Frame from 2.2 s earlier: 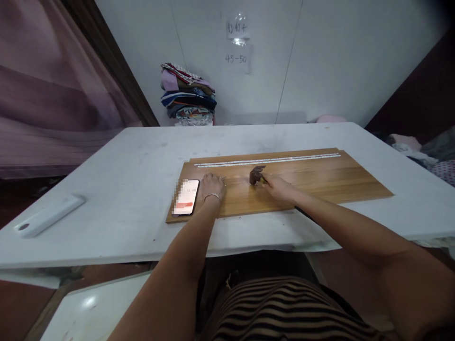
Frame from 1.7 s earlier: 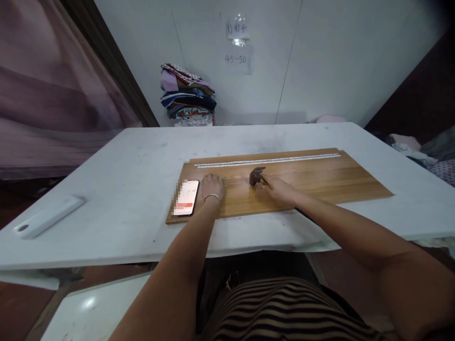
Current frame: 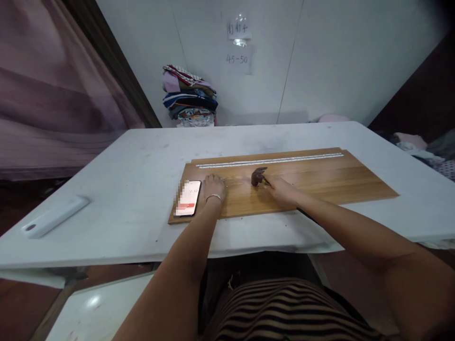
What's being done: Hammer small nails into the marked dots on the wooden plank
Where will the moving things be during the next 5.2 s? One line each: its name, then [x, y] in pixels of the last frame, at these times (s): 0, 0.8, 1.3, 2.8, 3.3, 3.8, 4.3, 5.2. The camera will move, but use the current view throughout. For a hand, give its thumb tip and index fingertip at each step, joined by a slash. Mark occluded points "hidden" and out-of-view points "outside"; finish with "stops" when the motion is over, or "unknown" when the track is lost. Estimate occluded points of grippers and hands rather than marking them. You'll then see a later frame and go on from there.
left hand: [218, 179]/[219, 180] [219, 179]/[219, 181] [219, 179]/[220, 180] [219, 180]/[223, 180] [222, 179]/[225, 181] [217, 179]/[222, 184] [220, 181]/[223, 183] [228, 183]/[230, 183]

